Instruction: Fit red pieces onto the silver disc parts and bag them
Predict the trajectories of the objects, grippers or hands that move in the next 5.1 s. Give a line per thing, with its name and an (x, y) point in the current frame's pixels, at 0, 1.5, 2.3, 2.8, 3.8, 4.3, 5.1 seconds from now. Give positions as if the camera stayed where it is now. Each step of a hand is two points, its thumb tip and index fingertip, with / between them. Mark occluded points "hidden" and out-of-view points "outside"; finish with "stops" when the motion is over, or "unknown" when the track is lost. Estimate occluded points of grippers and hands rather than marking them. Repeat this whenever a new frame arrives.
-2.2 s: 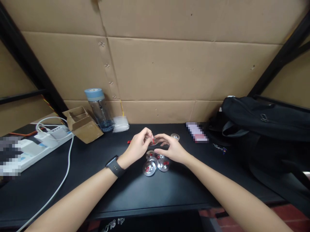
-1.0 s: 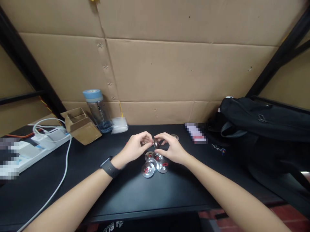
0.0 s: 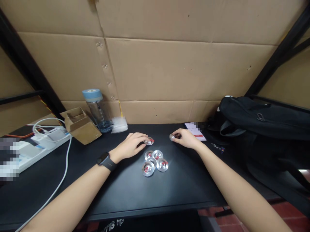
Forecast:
silver disc: (149, 140) (154, 144) (159, 138) (174, 137) hidden hidden hidden
silver disc: hidden hidden hidden (148, 141) (150, 142) (157, 140) (173, 137)
red plastic piece: (151, 140) (157, 143) (154, 140) (135, 140) hidden hidden hidden
left hand: (145, 145)/(152, 141) (154, 143)/(156, 142) (152, 141)/(151, 141) (134, 142)/(133, 140) (150, 140)/(151, 141) (152, 139)/(153, 140) (150, 155)/(151, 153)
right hand: (173, 139)/(172, 136) (158, 151)/(153, 137) (159, 147)/(160, 133) (174, 141)/(173, 136) (162, 145)/(159, 134) (154, 149)/(155, 136) (172, 141)/(170, 135)

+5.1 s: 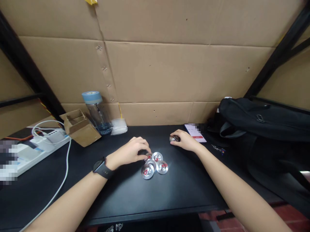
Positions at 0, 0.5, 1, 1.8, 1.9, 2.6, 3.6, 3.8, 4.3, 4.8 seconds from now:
silver disc: (148, 157) (149, 150) (153, 149) (155, 144) (155, 145) (171, 137) (173, 139) stops
silver disc: (157, 157) (157, 157) (157, 157) (157, 157) (157, 157) (157, 157) (158, 157) (155, 154) (153, 149) (157, 146)
red plastic piece: (148, 157) (149, 147) (152, 146) (156, 144) (156, 145) (132, 143) hidden hidden hidden hidden
red plastic piece: (156, 159) (156, 159) (156, 159) (156, 159) (156, 159) (156, 159) (157, 158) (154, 155) (156, 150) (157, 146)
left hand: (149, 157)/(151, 155) (148, 146)/(150, 147) (151, 146)/(153, 147) (154, 146)/(155, 146) (153, 146)/(154, 147) (130, 143)/(131, 143) (156, 156)/(160, 160) (155, 154)/(155, 157) (154, 148)/(154, 150) (155, 147)/(156, 147)
right hand: (172, 143)/(170, 137) (155, 154)/(153, 141) (152, 155)/(151, 145) (156, 152)/(156, 139) (156, 153)/(156, 139) (173, 141)/(171, 134) (174, 138)/(170, 134) (171, 142)/(169, 137) (159, 158)/(156, 143) (156, 156)/(155, 141)

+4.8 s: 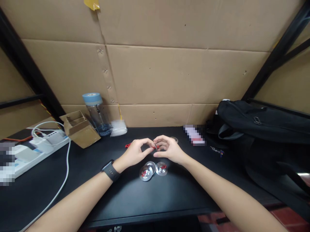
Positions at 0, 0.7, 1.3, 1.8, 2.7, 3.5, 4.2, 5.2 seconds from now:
silver disc: (156, 147) (172, 139) (172, 141) (172, 140) (174, 140) hidden hidden hidden
silver disc: (146, 173) (146, 173) (146, 173) (146, 168) (153, 152) (159, 142) (172, 141) (173, 140)
silver disc: (152, 166) (152, 166) (152, 166) (152, 166) (152, 166) (152, 166) (150, 169) (152, 147)
red plastic piece: (156, 148) (135, 147) hidden hidden hidden hidden hidden hidden
red plastic piece: (144, 174) (144, 174) (144, 174) (146, 164) (155, 148) (148, 144) hidden hidden
red plastic piece: hidden hidden hidden hidden (149, 169) (149, 169) (149, 166) (151, 147)
left hand: (154, 148)/(155, 148) (135, 148)/(136, 148) (142, 161)/(145, 155) (148, 166)/(149, 167) (151, 146)/(153, 145) (145, 147)/(143, 148) (151, 168)/(152, 167) (152, 147)/(151, 146)
right hand: (155, 158)/(155, 142) (171, 144)/(172, 138) (172, 142)/(171, 139) (173, 143)/(171, 137) (154, 158)/(151, 146) (161, 149)/(160, 139) (174, 142)/(172, 140) (152, 157)/(152, 143)

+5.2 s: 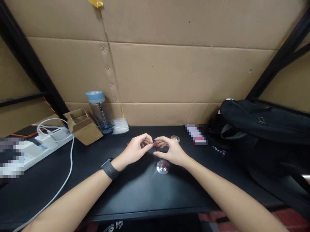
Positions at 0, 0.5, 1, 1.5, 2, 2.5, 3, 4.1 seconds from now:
silver disc: (155, 146) (173, 137) (174, 139) (175, 139) (175, 139) (175, 139) (175, 139) hidden
silver disc: (163, 167) (163, 167) (163, 167) (162, 168) (157, 156) (156, 152) (154, 149) (174, 139)
red plastic piece: (153, 145) (135, 143) hidden hidden hidden hidden hidden hidden
red plastic piece: (165, 166) (165, 166) (165, 166) (163, 166) (160, 154) (158, 152) (158, 149) (135, 143)
left hand: (154, 145)/(153, 144) (134, 144)/(135, 144) (136, 142)/(137, 142) (144, 152)/(146, 154) (151, 158)/(152, 160) (155, 151)/(156, 153) (153, 150)/(154, 152) (136, 141)/(135, 142)
right hand: (154, 155)/(154, 141) (172, 142)/(173, 135) (174, 143)/(174, 136) (165, 164)/(160, 166) (160, 156)/(161, 157) (157, 154)/(159, 154) (155, 157)/(156, 145) (174, 143)/(173, 138)

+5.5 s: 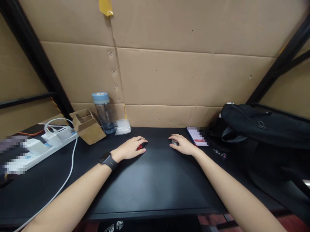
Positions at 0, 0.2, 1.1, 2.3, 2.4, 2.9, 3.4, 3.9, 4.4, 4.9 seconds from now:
silver disc: (174, 142) (174, 142) hidden (171, 136) (166, 139) (160, 144) stops
red plastic piece: hidden hidden hidden (140, 143) (143, 141) (156, 143) stops
left hand: (146, 150)/(148, 142) (146, 150)/(148, 142) (146, 149)/(149, 142) (143, 145)/(143, 147) (146, 142)/(145, 144) (157, 145)/(158, 144) stops
right hand: (171, 145)/(169, 139) (171, 145)/(169, 139) (167, 144)/(167, 135) (172, 140)/(169, 134) (168, 144)/(166, 136) (161, 152)/(160, 140) (159, 153)/(159, 141) (159, 152)/(162, 142) stops

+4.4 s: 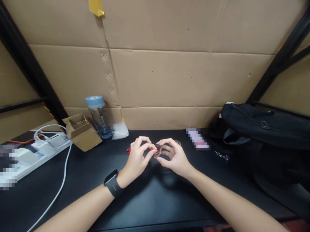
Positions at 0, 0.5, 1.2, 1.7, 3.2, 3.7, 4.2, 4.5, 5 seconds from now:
silver disc: (178, 143) (178, 143) (178, 143) (178, 143) (173, 141) (158, 149) (157, 149) (156, 149) (160, 150)
silver disc: (157, 151) (158, 149) (157, 160) (164, 169) (165, 173) stops
red plastic piece: (153, 149) (154, 149) (159, 157) (166, 167) (166, 171) stops
red plastic piece: hidden hidden hidden hidden (140, 143) (153, 148) (152, 148) (152, 148) (161, 150)
left hand: (155, 150)/(155, 151) (155, 150)/(156, 151) (148, 143)/(150, 143) (137, 155)/(136, 154) (142, 143)/(142, 144) (155, 149)/(155, 149) (154, 148)/(155, 149) (154, 149)/(155, 149) (152, 149)/(153, 146)
right hand: (158, 160)/(161, 146) (157, 159)/(162, 147) (162, 155)/(161, 157) (167, 164)/(167, 166) (175, 145)/(173, 140) (159, 157)/(159, 143) (157, 159)/(159, 144) (157, 157)/(159, 151) (164, 151)/(164, 154)

